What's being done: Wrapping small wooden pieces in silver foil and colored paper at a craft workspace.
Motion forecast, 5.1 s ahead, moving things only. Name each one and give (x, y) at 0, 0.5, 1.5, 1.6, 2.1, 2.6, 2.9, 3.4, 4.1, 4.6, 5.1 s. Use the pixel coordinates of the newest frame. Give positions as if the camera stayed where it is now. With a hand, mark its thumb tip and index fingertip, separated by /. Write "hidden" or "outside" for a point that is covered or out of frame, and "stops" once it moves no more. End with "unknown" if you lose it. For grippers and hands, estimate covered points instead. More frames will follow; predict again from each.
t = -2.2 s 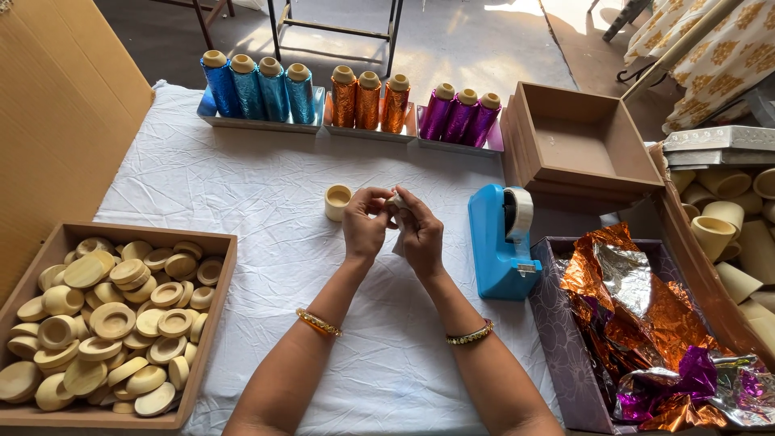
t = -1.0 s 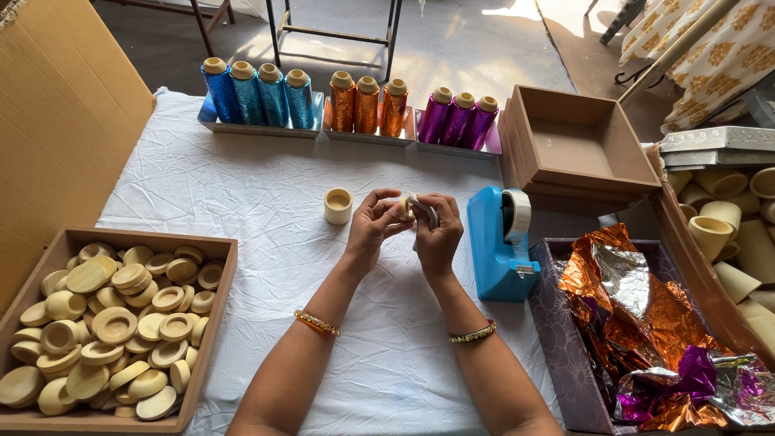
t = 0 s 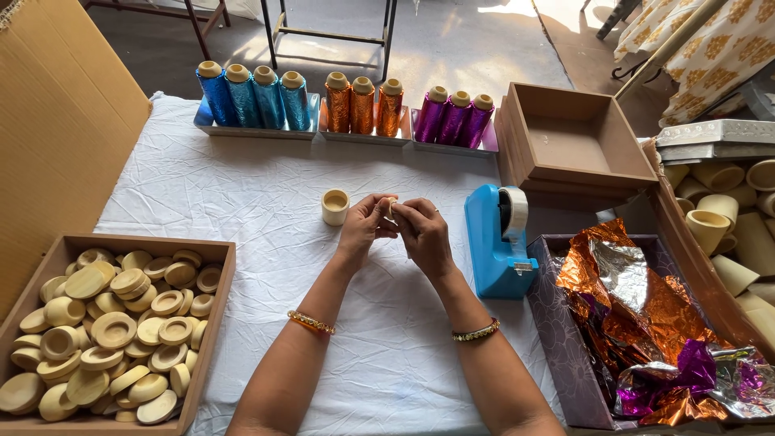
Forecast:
white wiping cloth: (398, 218) (410, 243) (419, 220) (412, 222) (408, 229) (403, 212) (383, 215) (395, 213) (408, 221) (383, 231) (394, 263)
small wooden cap: (390, 208) (394, 212) (392, 204) (396, 205) (391, 202) (390, 209) (384, 206) (386, 211) (393, 216) (373, 221) hidden
left hand: (386, 200)/(395, 197) (400, 218)/(402, 200) (395, 215)/(391, 195) (397, 214)/(396, 196) (393, 210)/(390, 190) (379, 209)/(400, 194) (370, 200)/(395, 188) (362, 197)/(394, 184) (385, 202)/(395, 187) (368, 204)/(380, 176) (369, 215)/(381, 180)
right hand: (394, 215)/(393, 205) (403, 208)/(395, 204) (416, 200)/(410, 192) (407, 205)/(406, 195) (405, 207)/(404, 198) (401, 209)/(401, 200) (384, 223)/(380, 212) (396, 218)/(389, 205) (407, 209)/(405, 198) (380, 229)/(377, 220) (382, 236)/(377, 225)

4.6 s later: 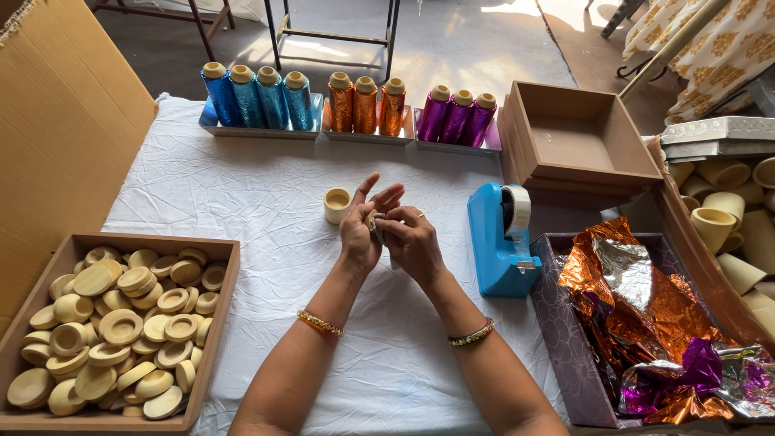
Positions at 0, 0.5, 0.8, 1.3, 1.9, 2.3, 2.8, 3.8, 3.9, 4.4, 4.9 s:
white wiping cloth: (383, 230) (394, 261) (388, 255) (398, 245) (410, 233) (425, 234) (426, 222) (405, 220) stops
small wooden cap: (373, 220) hidden hidden hidden (394, 213) hidden hidden (392, 201) stops
left hand: (368, 203)/(379, 175) (368, 214)/(380, 180) (364, 211)/(380, 182) (373, 211)/(389, 190) (368, 193)/(385, 179) (395, 203)/(404, 200) (394, 225)/(404, 205) (398, 210)/(393, 201) (394, 211)/(394, 197) (393, 207)/(394, 200) (401, 208)/(396, 201)
right hand: (379, 228)/(376, 219) (382, 235)/(377, 225) (379, 238)/(372, 226) (381, 229)/(375, 221) (402, 215)/(400, 207) (425, 214)/(429, 209) (429, 204)/(426, 198) (408, 209)/(399, 190) stops

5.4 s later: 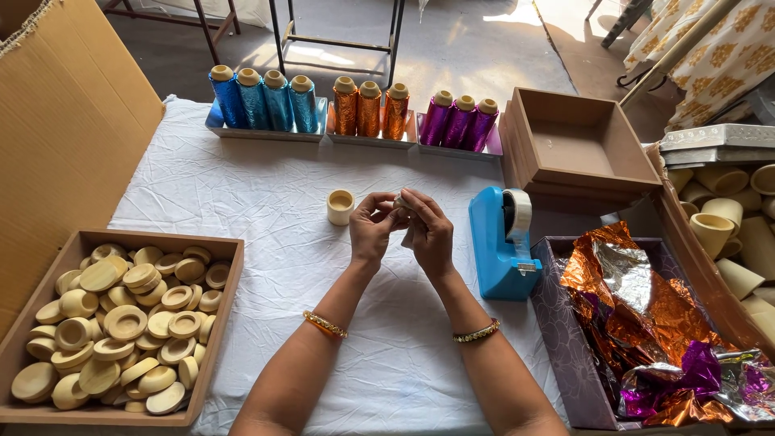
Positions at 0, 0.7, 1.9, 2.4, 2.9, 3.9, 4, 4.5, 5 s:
white wiping cloth: (407, 222) (407, 215) (403, 215) (403, 218) (419, 207) (404, 216) (399, 210) (396, 209) (406, 236)
small wooden cap: (400, 206) (397, 202) (391, 199) (391, 198) (386, 202) (396, 229) stops
wider recessed wooden disc: (413, 219) (413, 219) (413, 219) (413, 219) (413, 219) (391, 201) (388, 199) (387, 200) (400, 200)
left hand: (401, 206)/(398, 199) (401, 206)/(400, 201) (392, 199)/(393, 194) (387, 196)/(390, 196) (385, 197)/(385, 192) (396, 205)/(394, 193) (393, 201)/(390, 193) (390, 200)/(389, 191) (407, 211)/(407, 193)
right hand: (410, 209)/(402, 192) (412, 209)/(404, 192) (406, 212)/(403, 189) (405, 213)/(402, 188) (427, 205)/(417, 186) (404, 211)/(404, 191) (401, 210)/(400, 189) (402, 214)/(396, 189) (410, 212)/(405, 191)

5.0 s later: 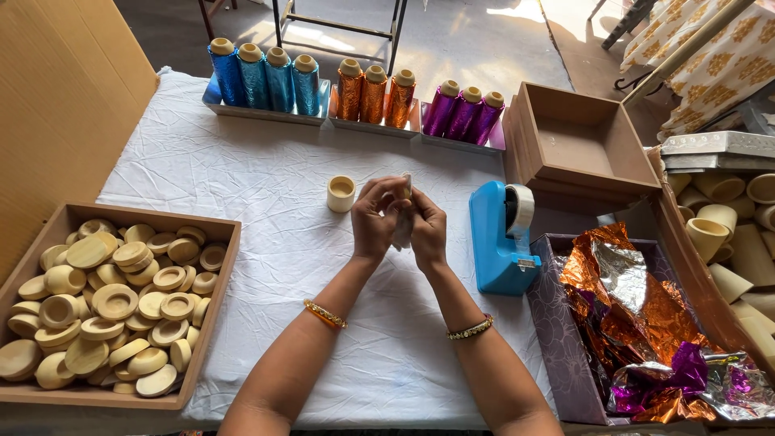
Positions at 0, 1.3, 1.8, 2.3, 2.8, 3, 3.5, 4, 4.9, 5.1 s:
white wiping cloth: (403, 226) (440, 208) stops
wider recessed wooden disc: (401, 190) (391, 213) (379, 211) stops
silver and orange foil sheet: (620, 272) (620, 272) (620, 272) (639, 248) (568, 309) (483, 280) (369, 299) (394, 297) (386, 304) (385, 309)
left hand: (407, 201)/(408, 183) (389, 210)/(400, 198) (406, 205)/(417, 200) (473, 231)/(479, 234) (480, 295)/(487, 201) (448, 272)/(445, 204) (357, 255)/(344, 226) (351, 243)/(361, 203) (345, 241)/(357, 224) (346, 241)/(354, 225)
right hand: (409, 202)/(404, 181) (464, 228)/(453, 221) (715, 327)/(716, 306) (639, 283)/(660, 255) (595, 330)/(621, 264) (517, 287)/(524, 245) (395, 279)/(390, 269) (407, 248)/(409, 227) (421, 237)/(421, 226) (407, 243)/(409, 233)

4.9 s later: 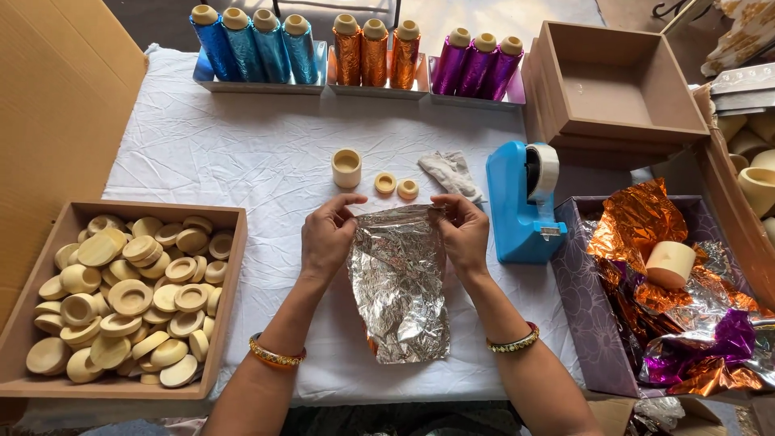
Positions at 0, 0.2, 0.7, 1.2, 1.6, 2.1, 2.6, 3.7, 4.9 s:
silver and orange foil sheet: (398, 283) (398, 288) (384, 297) (393, 291) (392, 286) (377, 297) (369, 295) (380, 300) (381, 296)
left hand: (351, 221)/(363, 202) (352, 221)/(360, 203) (349, 221)/(363, 208) (351, 224)/(356, 198) (359, 235)/(360, 199) (364, 225)/(364, 223) (371, 225)/(368, 219) (367, 217)/(366, 223) (362, 218)/(365, 215)
right hand: (431, 212)/(431, 199) (414, 220)/(416, 210) (370, 313)/(339, 287) (379, 290)/(357, 266) (377, 228)/(359, 205) (378, 222)/(383, 221) (386, 217)/(388, 219) (374, 222)/(380, 219) (381, 220)/(384, 216)

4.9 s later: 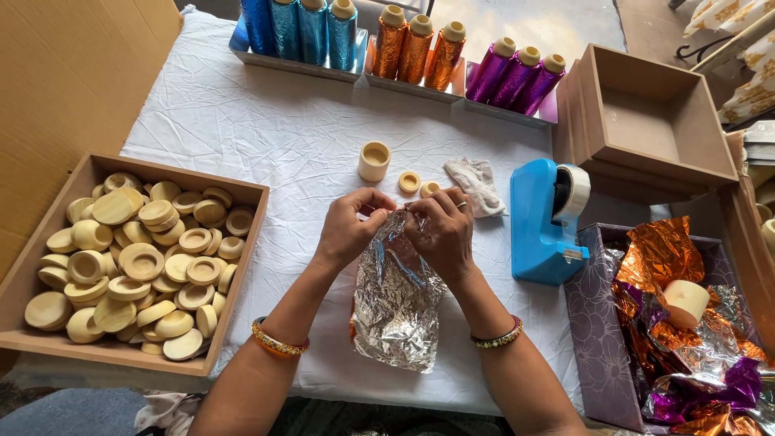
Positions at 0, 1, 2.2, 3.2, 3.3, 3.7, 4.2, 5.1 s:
silver and orange foil sheet: (397, 292) (388, 294) (407, 306) (387, 297) (390, 297) (402, 294) (408, 294) (414, 298)
right hand: (408, 215)/(413, 212) (402, 214)/(410, 204) (402, 218)/(403, 216) (411, 212)/(406, 207) (410, 213)/(405, 206) (409, 210)/(406, 203) (403, 220)/(397, 217) (402, 218)/(398, 214)

